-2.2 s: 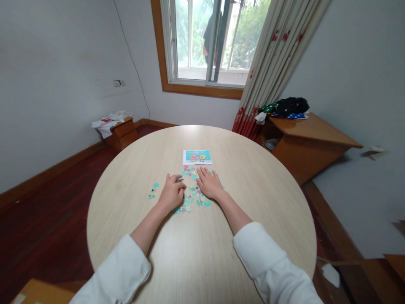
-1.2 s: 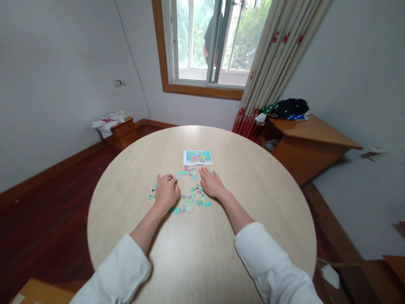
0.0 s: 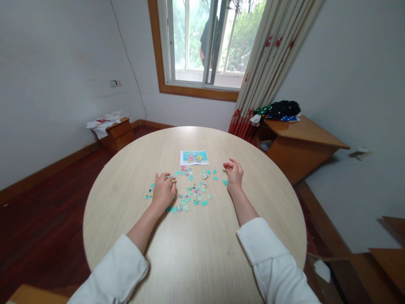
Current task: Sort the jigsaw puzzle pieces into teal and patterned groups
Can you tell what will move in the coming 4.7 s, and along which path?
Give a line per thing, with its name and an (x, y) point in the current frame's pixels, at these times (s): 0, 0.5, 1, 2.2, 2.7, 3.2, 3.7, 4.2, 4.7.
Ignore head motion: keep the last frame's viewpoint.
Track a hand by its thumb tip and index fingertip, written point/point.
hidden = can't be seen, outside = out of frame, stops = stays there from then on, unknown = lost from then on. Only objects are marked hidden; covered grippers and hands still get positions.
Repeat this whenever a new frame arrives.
left hand: (172, 182)/(176, 181) (188, 194)/(186, 192) (177, 186)/(178, 187) (169, 183)/(173, 187) (158, 181)/(153, 181) (151, 179)/(145, 180) (143, 178)/(137, 180) (145, 177)/(139, 179) (148, 181)/(146, 179)
right hand: (233, 164)/(229, 159) (232, 165)/(229, 161) (195, 182)/(194, 174) (203, 179)/(196, 179) (169, 229)/(162, 213) (179, 210)/(178, 195) (180, 208)/(179, 193) (163, 205)/(165, 190) (164, 200)/(162, 191)

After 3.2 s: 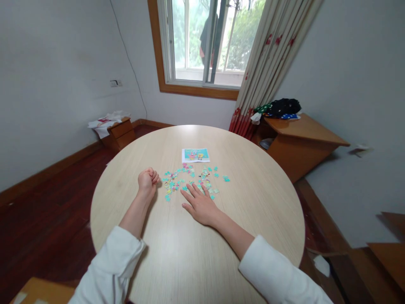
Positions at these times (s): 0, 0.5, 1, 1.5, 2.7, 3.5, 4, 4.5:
left hand: (155, 176)/(149, 176) (147, 174)/(141, 176) (149, 173)/(143, 176) (151, 177)/(150, 176) (170, 181)/(172, 180) (171, 180)/(176, 181) (170, 176)/(166, 184) (169, 176)/(165, 184)
right hand: (182, 205)/(180, 191) (183, 204)/(181, 189) (167, 200)/(168, 186) (167, 196)/(165, 187) (172, 193)/(169, 183) (201, 193)/(204, 181) (212, 182)/(209, 173) (234, 180)/(226, 181)

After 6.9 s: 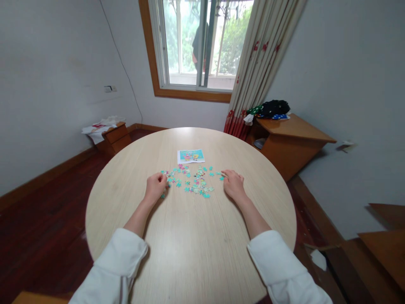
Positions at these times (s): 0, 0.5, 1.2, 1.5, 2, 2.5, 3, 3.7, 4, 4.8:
teal puzzle piece: (211, 174) (211, 174) (211, 174) (211, 174) (211, 174) (211, 174) (211, 175) (214, 176) (216, 177) (228, 176)
right hand: (227, 178)/(220, 173) (228, 178)/(221, 179) (224, 180)/(218, 174) (220, 178)/(213, 172) (221, 178)/(219, 172) (222, 177)/(219, 171) (213, 182)/(208, 176) (217, 179)/(212, 178) (219, 179)/(213, 178) (231, 178)/(226, 177)

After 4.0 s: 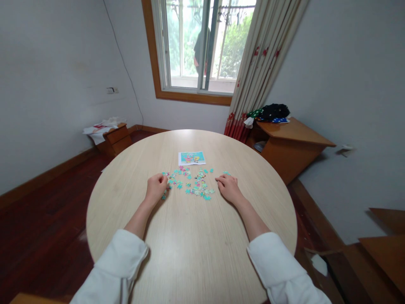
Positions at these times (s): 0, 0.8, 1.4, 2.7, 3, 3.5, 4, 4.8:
teal puzzle piece: (216, 179) (229, 178) (226, 178) (229, 178) hidden hidden hidden hidden
left hand: (166, 177)/(161, 185) (165, 177)/(161, 185) (165, 177)/(161, 185) (165, 177)/(161, 185) (165, 177)/(161, 185) (165, 177)/(161, 185) (165, 177)/(161, 185) (168, 178)/(162, 172)
right hand: (219, 182)/(214, 181) (232, 181)/(226, 179) (229, 179)/(223, 178) (213, 192)/(212, 191) (215, 188)/(216, 188) (222, 183)/(222, 183) (220, 183)/(219, 183) (217, 175)/(224, 168)

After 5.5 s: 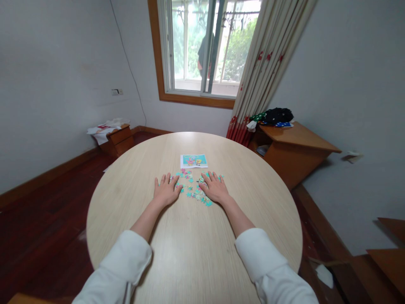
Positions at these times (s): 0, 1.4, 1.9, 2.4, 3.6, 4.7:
pile of jigsaw puzzle pieces: (192, 187) (192, 193) (193, 193) (193, 193) (189, 196) (186, 196)
left hand: (181, 185)/(178, 176) (182, 191)/(184, 185) (181, 189)/(183, 188) (178, 186)/(182, 188) (180, 183)/(183, 183) (175, 183)/(178, 184)
right hand: (199, 184)/(202, 174) (197, 189)/(196, 185) (208, 183)/(208, 182) (206, 184)/(204, 184) (184, 184)/(184, 175) (180, 181)/(178, 174)

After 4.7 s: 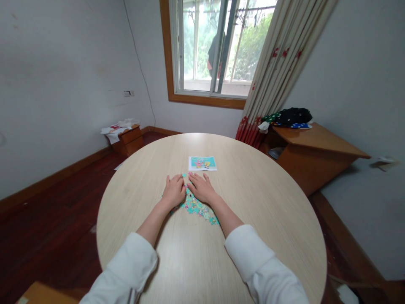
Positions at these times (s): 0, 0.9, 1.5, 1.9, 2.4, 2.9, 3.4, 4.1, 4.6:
left hand: (183, 186)/(185, 187) (178, 185)/(182, 189) (181, 188)/(187, 185) (184, 190)/(190, 182) (181, 188)/(188, 181) (183, 189)/(191, 184) (173, 180)/(178, 177) (178, 182)/(183, 178) (177, 181)/(182, 178)
right hand: (188, 184)/(186, 177) (197, 182)/(195, 176) (192, 187)/(188, 180) (191, 188)/(188, 186) (193, 184)/(190, 182) (193, 187)/(188, 182) (191, 189)/(187, 184) (196, 185)/(192, 179) (194, 207)/(192, 192)

